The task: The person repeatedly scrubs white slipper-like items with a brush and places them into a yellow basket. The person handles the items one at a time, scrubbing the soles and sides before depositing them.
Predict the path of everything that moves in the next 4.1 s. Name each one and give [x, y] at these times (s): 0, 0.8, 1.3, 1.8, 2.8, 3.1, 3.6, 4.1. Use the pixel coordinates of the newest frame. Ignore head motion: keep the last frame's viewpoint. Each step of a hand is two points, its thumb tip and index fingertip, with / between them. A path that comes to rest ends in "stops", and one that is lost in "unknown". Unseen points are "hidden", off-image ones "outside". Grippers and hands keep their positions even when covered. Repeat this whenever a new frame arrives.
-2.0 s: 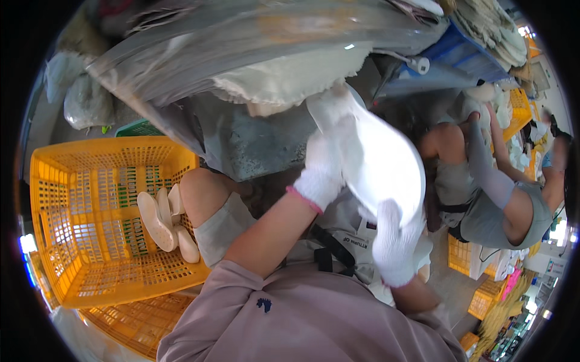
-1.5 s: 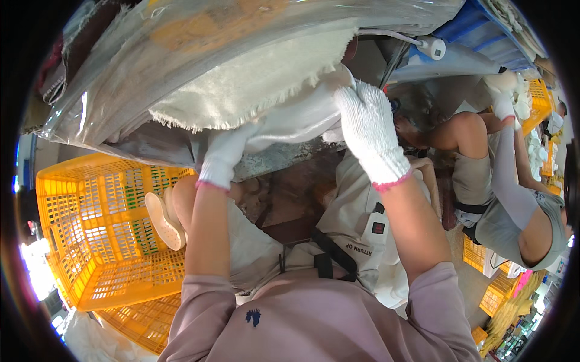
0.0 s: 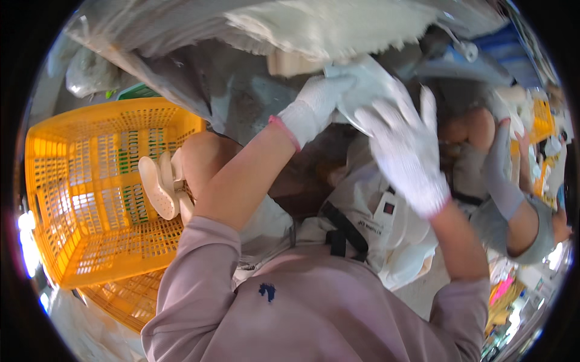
white shoe sole: [364, 91] [310, 94] [319, 92] [313, 132] [303, 97] [303, 94] [320, 126] [319, 124]
left hand: [347, 77]/[355, 80] [288, 66]/[315, 63] [328, 91]/[328, 82] [271, 43]/[323, 60] [309, 87]/[290, 75] [278, 79]/[305, 74] [269, 77]/[316, 74] [281, 79]/[324, 79]
right hand: [376, 134]/[363, 109] [314, 123]/[320, 116] [306, 97]/[316, 92] [295, 121]/[292, 109] [285, 109]/[309, 91] [285, 113]/[311, 97] [322, 178]/[327, 155] [323, 171]/[328, 161]

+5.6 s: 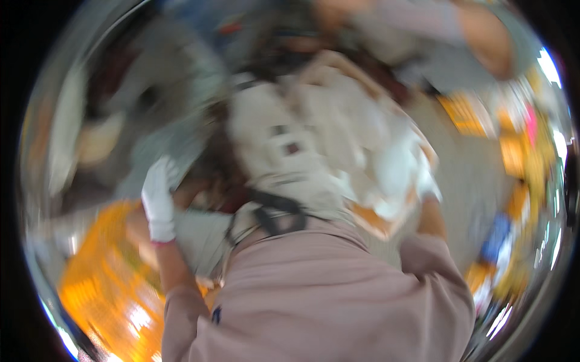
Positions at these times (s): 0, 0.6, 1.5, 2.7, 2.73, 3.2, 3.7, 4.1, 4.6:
white shoe sole: hidden [154, 264] [191, 72] [199, 97] [193, 96] [161, 129] [204, 144] [186, 140] [166, 135]
left hand: [159, 171]/[163, 162] [154, 259]/[156, 268] [160, 81]/[171, 68] [170, 83]/[174, 79] [164, 77]/[169, 73] [128, 127]/[142, 112] [144, 124]/[168, 106] [142, 131]/[163, 102] [146, 131]/[153, 120]
right hand: [429, 160]/[425, 160] [326, 103]/[323, 86] [180, 104]/[178, 82] [173, 113]/[160, 84] [182, 120]/[161, 89] [157, 157]/[151, 149] [147, 166]/[148, 148] [171, 193]/[164, 169] [146, 171]/[144, 149]

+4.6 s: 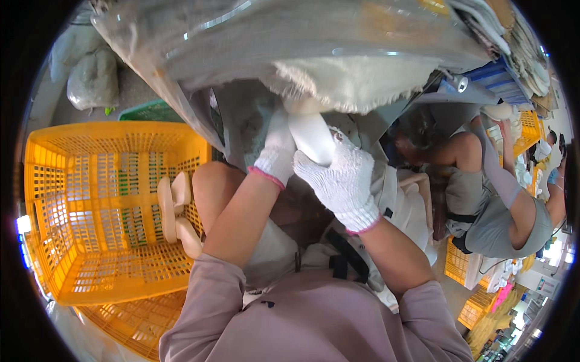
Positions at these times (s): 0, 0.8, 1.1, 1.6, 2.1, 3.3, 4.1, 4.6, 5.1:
white shoe sole: [311, 136] [318, 179] [318, 162] [332, 177] [436, 293] hidden hidden hidden hidden
white shoe sole: [167, 209] [167, 209] [167, 209] [167, 209] hidden [166, 200] [403, 168] [354, 107] [395, 137]
left hand: [285, 107]/[301, 107] [295, 106]/[316, 109] [289, 102]/[311, 99] [276, 116]/[295, 110] [312, 125]/[314, 135] [174, 216]/[157, 210] [329, 156]/[320, 141] [311, 97]/[311, 99] [366, 100]/[359, 102]
right hand: [302, 159]/[314, 139] [301, 162]/[302, 133] [298, 171]/[295, 155] [359, 199]/[356, 180] [426, 295]/[428, 298] [404, 197]/[402, 181] [416, 214]/[413, 202] [383, 124]/[385, 124] [402, 144]/[408, 122]

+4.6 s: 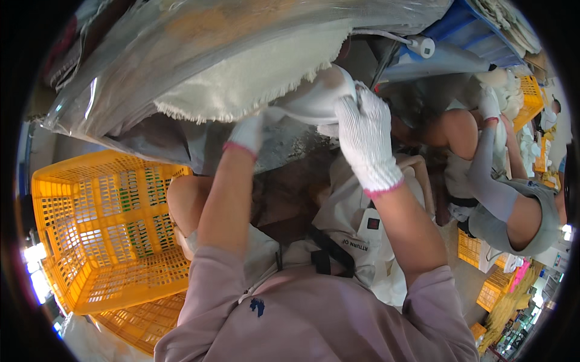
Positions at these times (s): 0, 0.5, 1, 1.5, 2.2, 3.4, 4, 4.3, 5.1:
white shoe sole: [313, 98] [360, 122] [286, 134] [289, 161] [305, 176] [273, 136] [290, 187] [269, 173] [273, 163]
left hand: [273, 95]/[276, 96] [322, 87]/[320, 90] [294, 131]/[285, 127] [264, 115]/[301, 115] [270, 109]/[294, 111] [276, 128]/[263, 121] [250, 115]/[283, 114] [241, 107]/[274, 100] [241, 124]/[255, 116]
right hand: [339, 111]/[344, 111] [359, 131]/[369, 104] [322, 84]/[331, 82] [299, 192]/[287, 165] [263, 171]/[273, 144] [245, 140]/[265, 134] [264, 182]/[264, 143] [250, 189]/[253, 181] [289, 206]/[301, 183]

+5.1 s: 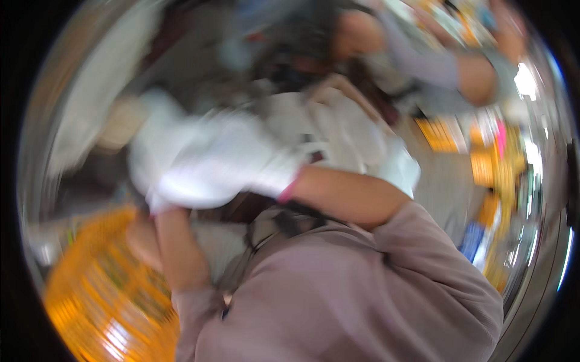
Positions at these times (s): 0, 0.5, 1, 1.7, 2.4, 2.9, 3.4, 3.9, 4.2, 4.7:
white shoe sole: [168, 149] [404, 183] hidden hidden hidden hidden hidden hidden hidden hidden
white shoe sole: hidden hidden [128, 231] [112, 240] [262, 83] [179, 115] [205, 54] [225, 91] [197, 134] [173, 114]
left hand: [141, 139]/[152, 125] [206, 125]/[213, 123] [133, 236]/[124, 243] [125, 254]/[124, 250] [204, 75]/[207, 69] [166, 137]/[160, 129] [177, 56]/[190, 60] [195, 76]/[199, 79] [147, 112]/[177, 88] [161, 114]/[166, 102]
right hand: [200, 176]/[203, 152] [408, 190]/[411, 189] [435, 135]/[436, 129] [189, 205]/[170, 178] [260, 120]/[269, 94] [179, 54]/[186, 57] [193, 68]/[210, 34] [192, 98]/[183, 65] [200, 151]/[185, 138] [156, 137]/[156, 126]

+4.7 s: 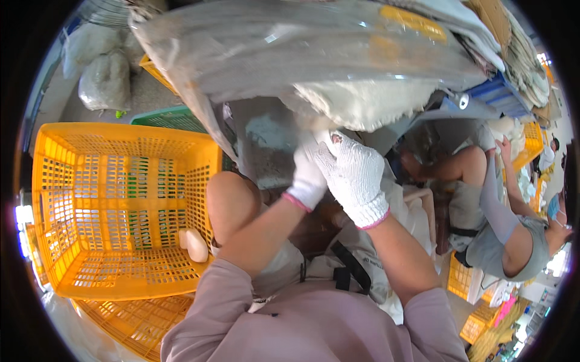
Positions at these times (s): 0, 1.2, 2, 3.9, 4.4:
white shoe sole: [326, 140] [323, 153] [335, 196] hidden hidden
white shoe sole: [195, 245] [195, 245] [195, 245] [202, 239] [292, 214]
left hand: [321, 133]/[330, 126] [295, 115]/[317, 118] [294, 122]/[320, 120] [197, 220]/[196, 227] [262, 238]/[255, 205]
right hand: [320, 154]/[326, 146] [303, 177]/[322, 157] [312, 171]/[310, 152] [464, 243]/[467, 235] [340, 242]/[333, 223]

